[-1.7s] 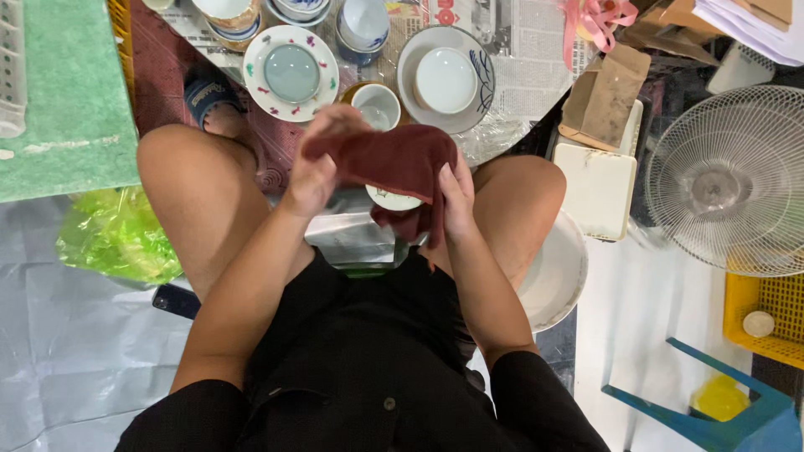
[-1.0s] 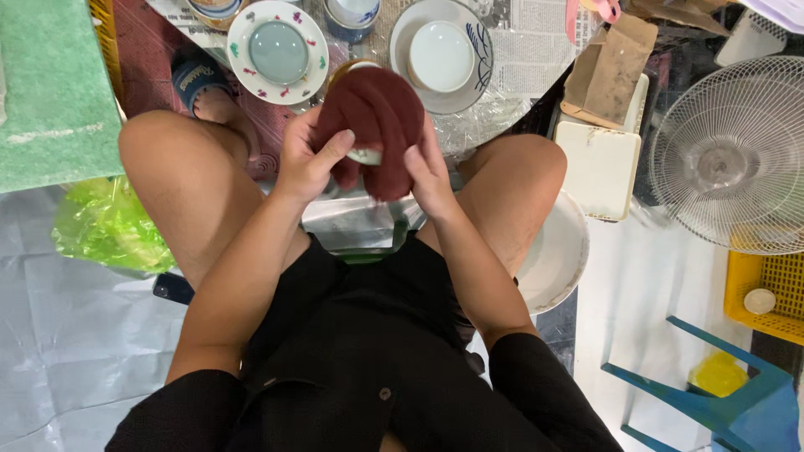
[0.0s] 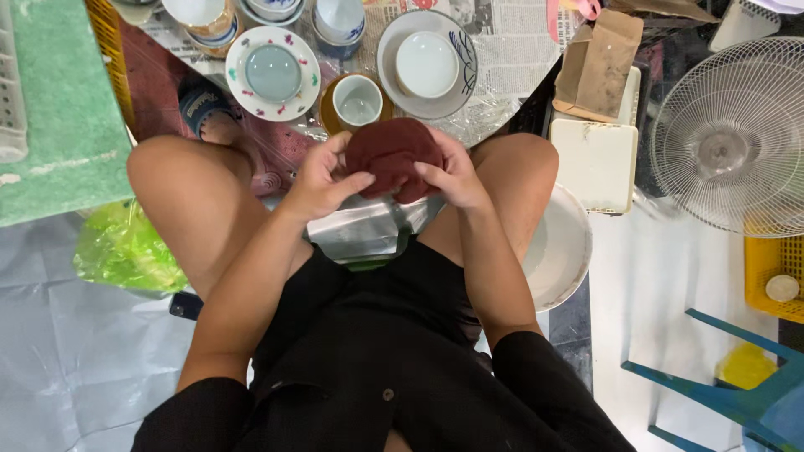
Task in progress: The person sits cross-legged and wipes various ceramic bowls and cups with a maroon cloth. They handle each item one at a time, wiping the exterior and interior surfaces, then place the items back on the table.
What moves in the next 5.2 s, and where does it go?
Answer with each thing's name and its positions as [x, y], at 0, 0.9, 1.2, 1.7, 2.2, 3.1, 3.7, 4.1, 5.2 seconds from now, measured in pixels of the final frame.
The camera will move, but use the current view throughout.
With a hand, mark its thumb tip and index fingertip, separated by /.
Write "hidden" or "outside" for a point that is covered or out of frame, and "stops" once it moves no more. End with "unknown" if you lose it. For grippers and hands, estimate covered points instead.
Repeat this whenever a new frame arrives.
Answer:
maroon cloth: [392, 154] [388, 148] [412, 148] [374, 137] [359, 167] [390, 158] [390, 152] [378, 155] [413, 148]
shallow cream bowl with floral pattern: [392, 171] hidden hidden [363, 157] hidden hidden hidden [374, 187] [384, 180]
left hand: [371, 181]/[372, 149] [363, 167]/[367, 134] [390, 168]/[384, 152] [334, 129]/[350, 117] [335, 170]/[330, 158] [368, 150]/[367, 143] [364, 164]/[366, 137] [332, 134]/[350, 141] [389, 233]/[379, 133]
right hand: [418, 168]/[407, 130] [410, 162]/[408, 119] [438, 141]/[437, 129] [402, 149]/[399, 113] [373, 169]/[374, 152] [412, 159]/[409, 146] [406, 152]/[414, 135] [405, 149]/[393, 138] [389, 158]/[383, 122]

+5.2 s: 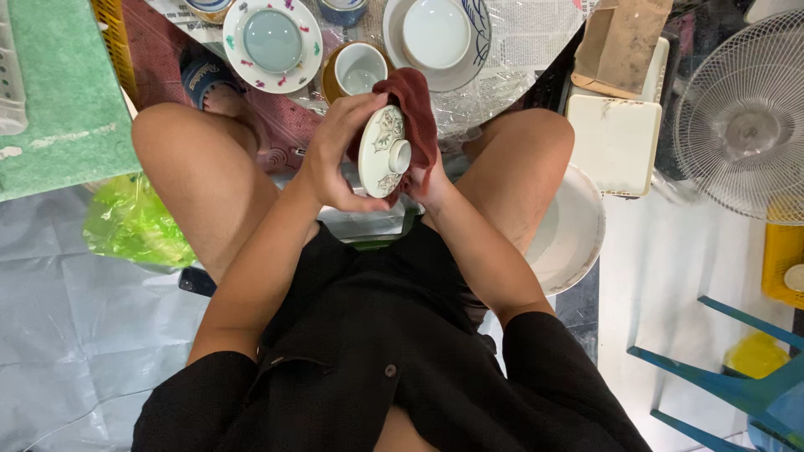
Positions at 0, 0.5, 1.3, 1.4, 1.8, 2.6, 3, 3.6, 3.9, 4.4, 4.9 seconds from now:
maroon cloth: [416, 119] [384, 119] [450, 136] [452, 143] [457, 142] [455, 148] [452, 141] [512, 277] [532, 316] [646, 180] [370, 121]
shallow cream bowl with floral pattern: [383, 152] [363, 146] outside outside outside hidden hidden hidden hidden hidden hidden
shallow white bowl with blue pattern: [436, 33] [436, 33] [436, 33] [436, 33] [436, 33] [436, 33] [460, 36] [625, 172] [593, 223] [537, 122] hidden
left hand: [387, 209]/[378, 101] [371, 202]/[357, 94] unknown
right hand: [391, 129]/[385, 91] [385, 137]/[389, 111] [473, 136]/[468, 128] [476, 140]/[470, 132] [481, 148]/[474, 139] [485, 140]/[473, 135] [482, 131]/[472, 121] [501, 262]/[487, 240] [569, 277]/[564, 243] [655, 200]/[712, 190] [404, 151]/[372, 133]

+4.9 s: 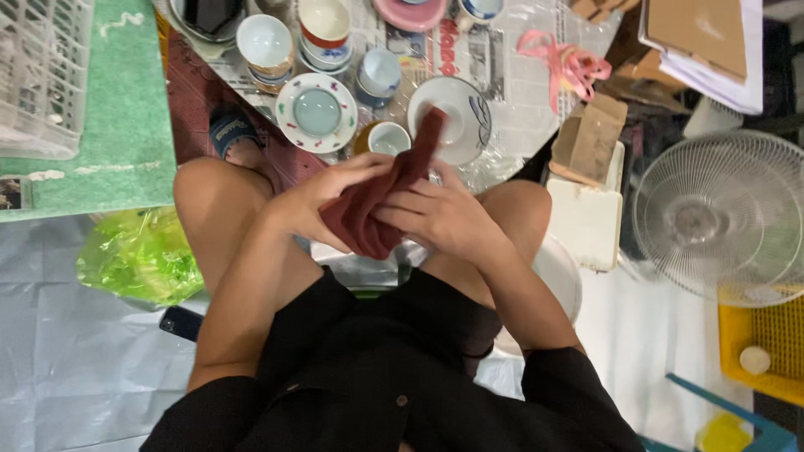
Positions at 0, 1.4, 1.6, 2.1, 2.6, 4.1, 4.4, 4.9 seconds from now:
maroon cloth: [374, 201] [371, 200] [362, 202] [375, 183] [364, 199] [390, 212] [389, 178] [404, 165]
shallow white bowl with blue pattern: hidden [345, 182] [347, 183] [353, 201] hidden [386, 184] [361, 162] hidden
left hand: [367, 256]/[400, 168] [337, 207]/[384, 167] [351, 200]/[378, 159] [358, 226]/[370, 161] [377, 237]/[384, 191] [376, 190]/[371, 175] [362, 171]/[368, 153] [378, 184]/[355, 172]
right hand: [399, 227]/[376, 211] [372, 198]/[375, 180] [363, 212]/[361, 173] [372, 218]/[379, 204] [367, 228]/[359, 207] [369, 261]/[413, 190] [400, 223]/[405, 180] [434, 174]/[429, 165]

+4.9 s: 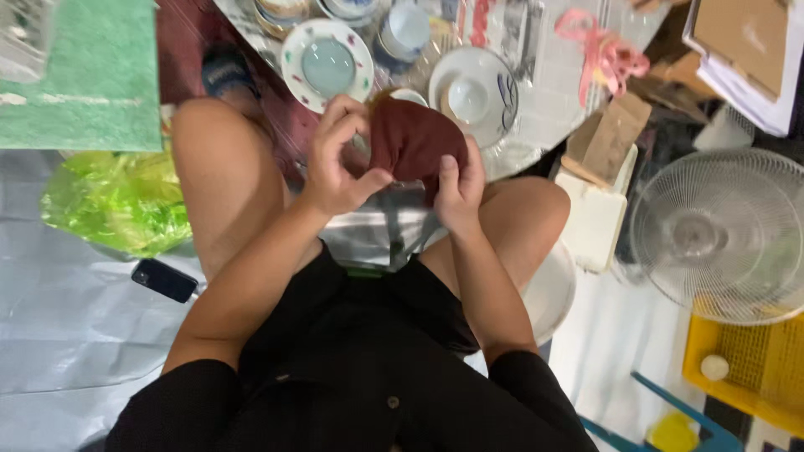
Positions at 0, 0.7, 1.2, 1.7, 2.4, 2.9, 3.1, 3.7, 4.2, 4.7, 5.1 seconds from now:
maroon cloth: [415, 144] [392, 156] [388, 153] [387, 168] [398, 164] [409, 156] [415, 148] [413, 164] [409, 150] [399, 166] [391, 147]
left hand: [386, 164]/[361, 146] [369, 147]/[369, 128] [345, 128]/[360, 128] [360, 159]/[347, 153] [376, 167]/[367, 149] [390, 160]/[390, 141] [381, 148]/[385, 115] [399, 169]/[395, 140] [374, 149]/[383, 114] [375, 171]/[364, 150] [368, 140]/[359, 128]
right hand: [444, 157]/[440, 146] [410, 171]/[419, 152] [409, 156]/[440, 113] [414, 159]/[412, 161] [419, 168]/[435, 160] [439, 141]/[433, 129] [442, 163]/[441, 129] [452, 129]/[433, 131] [433, 173]/[434, 129] [415, 185]/[439, 175] [418, 159]/[403, 150]

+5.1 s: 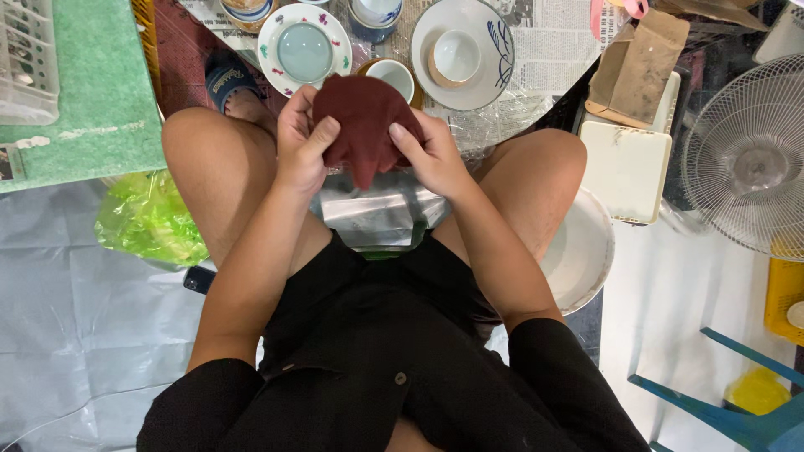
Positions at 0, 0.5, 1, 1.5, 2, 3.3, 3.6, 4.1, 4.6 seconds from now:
maroon cloth: [364, 123] [377, 126] [373, 126] [365, 123] [393, 138] [385, 137] [374, 147] [365, 138] [367, 131]
left hand: [334, 120]/[327, 109] [353, 133]/[352, 100] [335, 104]/[344, 98] [324, 99]/[338, 82] [375, 149]/[370, 118] [357, 135]/[365, 115] [340, 119]/[343, 104] [338, 135]/[341, 109] [322, 104]/[329, 91]
right hand: [394, 131]/[380, 124] [404, 132]/[407, 125] [409, 101]/[388, 101] [384, 148]/[383, 102] [416, 111]/[410, 115] [401, 147]/[419, 142] [401, 134]/[390, 141] [391, 143]/[392, 127] [386, 128]/[380, 97]

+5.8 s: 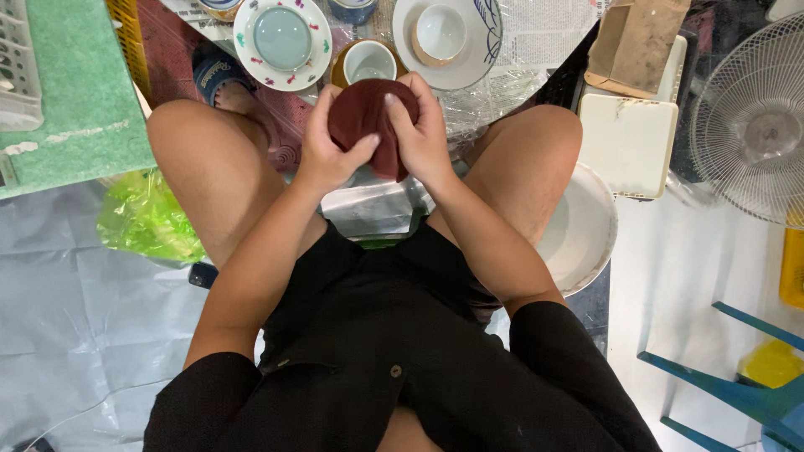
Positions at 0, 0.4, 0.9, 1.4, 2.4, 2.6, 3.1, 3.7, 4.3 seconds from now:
maroon cloth: [371, 122] [365, 117] [367, 108] [348, 103] [353, 98] [368, 116] [344, 104] [351, 119] [360, 113]
left hand: [375, 139]/[355, 107] [365, 139]/[349, 104] [351, 115]/[342, 85] [295, 80]/[322, 65] [311, 88]/[322, 64] [349, 114]/[336, 101] [293, 78]/[305, 58] [327, 98]/[315, 101] [342, 107]/[340, 85]
right hand: [389, 97]/[391, 100] [375, 107]/[379, 98] [390, 89]/[380, 71] [370, 111]/[370, 79] [379, 107]/[378, 74] [397, 97]/[392, 99] [369, 118]/[371, 67] [377, 111]/[375, 102] [385, 101]/[373, 86]

